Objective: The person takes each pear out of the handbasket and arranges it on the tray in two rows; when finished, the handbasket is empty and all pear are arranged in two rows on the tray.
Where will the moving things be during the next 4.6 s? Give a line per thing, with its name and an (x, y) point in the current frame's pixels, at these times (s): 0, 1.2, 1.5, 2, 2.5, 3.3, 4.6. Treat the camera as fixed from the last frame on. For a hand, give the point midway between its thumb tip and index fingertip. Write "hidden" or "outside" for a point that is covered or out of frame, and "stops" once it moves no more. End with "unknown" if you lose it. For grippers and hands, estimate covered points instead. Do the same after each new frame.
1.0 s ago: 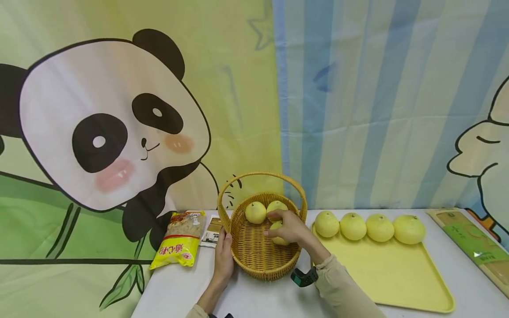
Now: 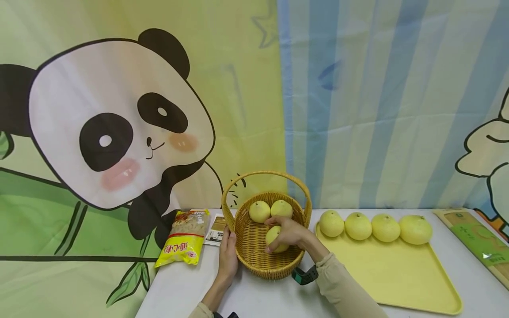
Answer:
round yellow pear: (278, 239) (292, 242) (308, 240) (331, 240) (337, 242) (337, 250) (337, 249)
right hand: (264, 239) (281, 241) (299, 240) (321, 239) (326, 242) (324, 248) (325, 246)

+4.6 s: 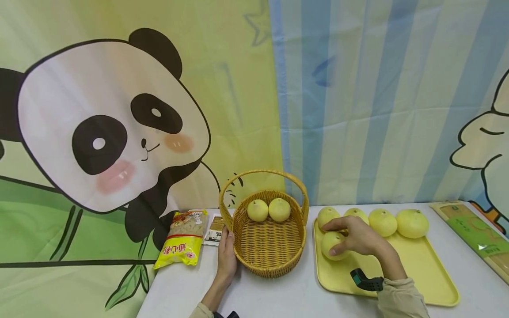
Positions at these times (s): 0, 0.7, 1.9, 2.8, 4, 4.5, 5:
round yellow pear: (279, 209) (279, 209) (279, 209) (277, 211) (273, 220) (266, 227) (276, 233)
right hand: (323, 242) (324, 241) (274, 204) (268, 205) (266, 213) (257, 220) (268, 228)

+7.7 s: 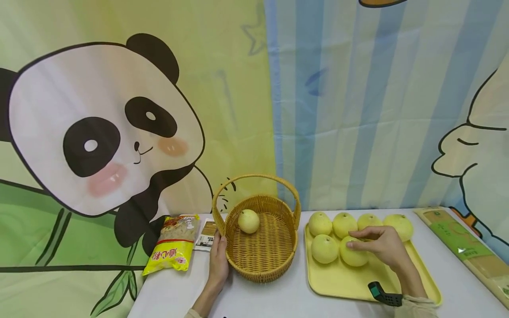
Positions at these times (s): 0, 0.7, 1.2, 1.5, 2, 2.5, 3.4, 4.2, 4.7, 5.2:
round yellow pear: (248, 222) (248, 222) (248, 222) (248, 222) (248, 222) (248, 222) (245, 224) (266, 227) (313, 234) (372, 231)
right hand: (349, 239) (349, 239) (350, 238) (346, 229) (264, 228) (240, 214) (235, 222) (256, 223) (305, 230) (368, 222)

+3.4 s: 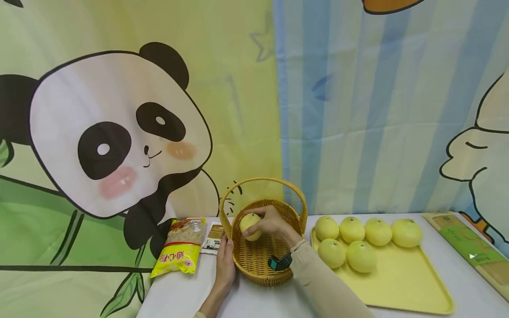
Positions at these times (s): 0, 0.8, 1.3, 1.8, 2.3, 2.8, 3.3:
round yellow pear: (251, 227) (273, 230) (320, 238) (380, 235) (414, 246) (400, 255) (392, 257)
right hand: (242, 225) (263, 226) (313, 233) (375, 226) (409, 233) (394, 248) (386, 251)

